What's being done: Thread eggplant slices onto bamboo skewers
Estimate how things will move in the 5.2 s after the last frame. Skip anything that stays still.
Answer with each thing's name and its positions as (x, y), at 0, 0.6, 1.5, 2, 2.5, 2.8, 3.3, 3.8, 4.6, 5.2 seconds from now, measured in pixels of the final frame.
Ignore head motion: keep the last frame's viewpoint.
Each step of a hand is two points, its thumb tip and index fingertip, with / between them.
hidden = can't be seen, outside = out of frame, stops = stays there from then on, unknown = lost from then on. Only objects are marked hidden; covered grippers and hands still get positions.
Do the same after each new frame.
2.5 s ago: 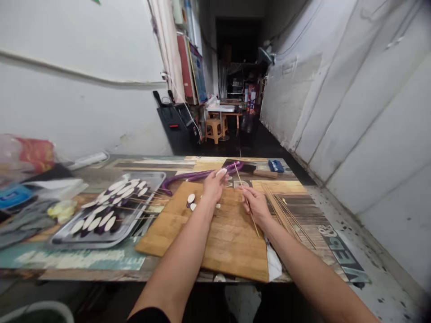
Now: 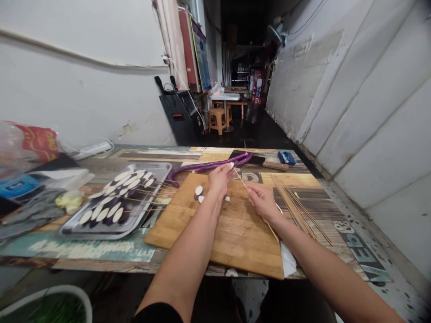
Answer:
bamboo skewer: (256, 203) (257, 203) (255, 192) (256, 195) (257, 198) (257, 199) (257, 200) (258, 199) (259, 199) (251, 187)
eggplant slice: (231, 166) (240, 170) (245, 172) (246, 169) (239, 171) (236, 168) (234, 167) (237, 168) (238, 169) (242, 174)
left hand: (232, 163)/(230, 164) (243, 169)/(241, 169) (246, 168)/(245, 162) (245, 167)/(245, 166) (238, 166)/(237, 165) (234, 164)/(234, 165) (231, 163)/(231, 162) (237, 164)/(236, 163) (238, 162)/(240, 161) (244, 169)/(244, 169)

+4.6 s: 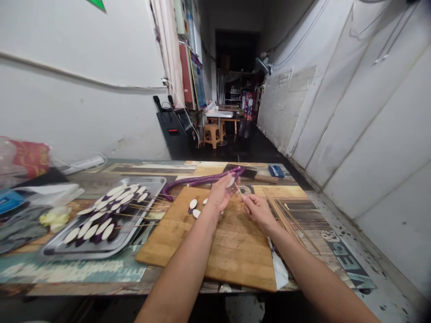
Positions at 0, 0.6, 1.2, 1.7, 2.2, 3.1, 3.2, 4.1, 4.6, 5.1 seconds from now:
bamboo skewer: (251, 210) (243, 199) (248, 198) (245, 197) (244, 196) (241, 201) stops
eggplant slice: (231, 182) (235, 187) (240, 191) (239, 192) (239, 194) (233, 200) stops
eggplant slice: (205, 201) (205, 201) (205, 201) (226, 181) (224, 178) (222, 172) (218, 173) stops
left hand: (231, 176)/(233, 174) (237, 182)/(237, 182) (214, 194)/(213, 192) (226, 183)/(222, 180) (226, 178)/(221, 171) (220, 175)/(220, 173) (219, 175)/(217, 171) (212, 173)/(214, 171) stops

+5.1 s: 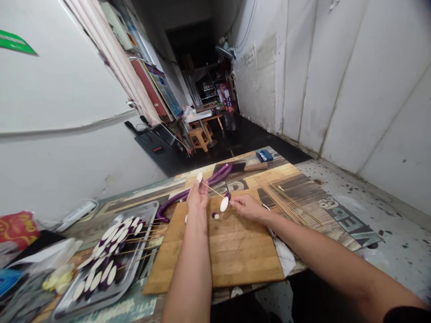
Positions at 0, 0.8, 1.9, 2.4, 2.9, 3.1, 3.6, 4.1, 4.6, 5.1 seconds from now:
bamboo skewer: (230, 202) (231, 201) (236, 188) (235, 190) (234, 192) (232, 194) (229, 201) stops
eggplant slice: (224, 204) (225, 202) (230, 189) (230, 190) (229, 192) (227, 195) (225, 202) stops
eggplant slice: (199, 178) (205, 176) (230, 179) (230, 180) (228, 181) (225, 184) (221, 192) stops
eggplant slice: (187, 219) (187, 219) (187, 219) (188, 219) (204, 184) (204, 181) (200, 183) stops
left hand: (198, 182)/(199, 179) (203, 180)/(203, 178) (225, 177)/(225, 179) (187, 218)/(182, 222) (205, 186)/(203, 186) (207, 182)/(206, 181) (199, 186)/(198, 185) stops
right hand: (230, 203)/(228, 208) (232, 202)/(229, 208) (237, 191)/(234, 196) (237, 192)/(233, 196) (236, 193)/(233, 198) (234, 195)/(231, 199) (229, 203)/(229, 206) stops

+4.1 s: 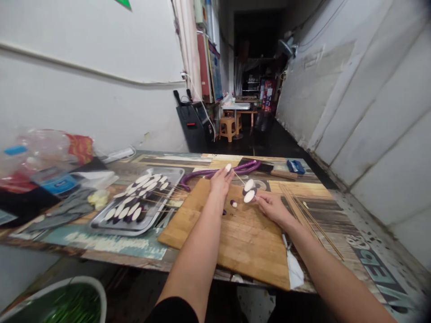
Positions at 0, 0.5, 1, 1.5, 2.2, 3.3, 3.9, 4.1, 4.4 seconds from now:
eggplant slice: (228, 168) (232, 170) (231, 170) (229, 169) (227, 169) (232, 170) (252, 175) stops
left hand: (228, 170)/(225, 168) (231, 172)/(229, 169) (228, 171)/(227, 169) (228, 170)/(227, 168) (227, 170)/(226, 169) (231, 171)/(230, 169) (247, 175)/(248, 173) stops

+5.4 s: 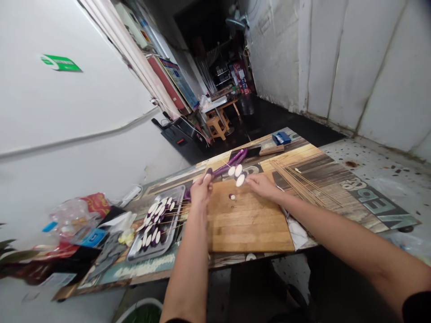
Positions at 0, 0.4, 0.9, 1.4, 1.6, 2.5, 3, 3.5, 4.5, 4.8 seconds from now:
eggplant slice: (232, 170) (230, 173) (230, 178) stops
eggplant slice: (213, 175) (213, 167) (209, 169) (207, 169) (209, 169) (210, 172) (207, 171) (211, 169) stops

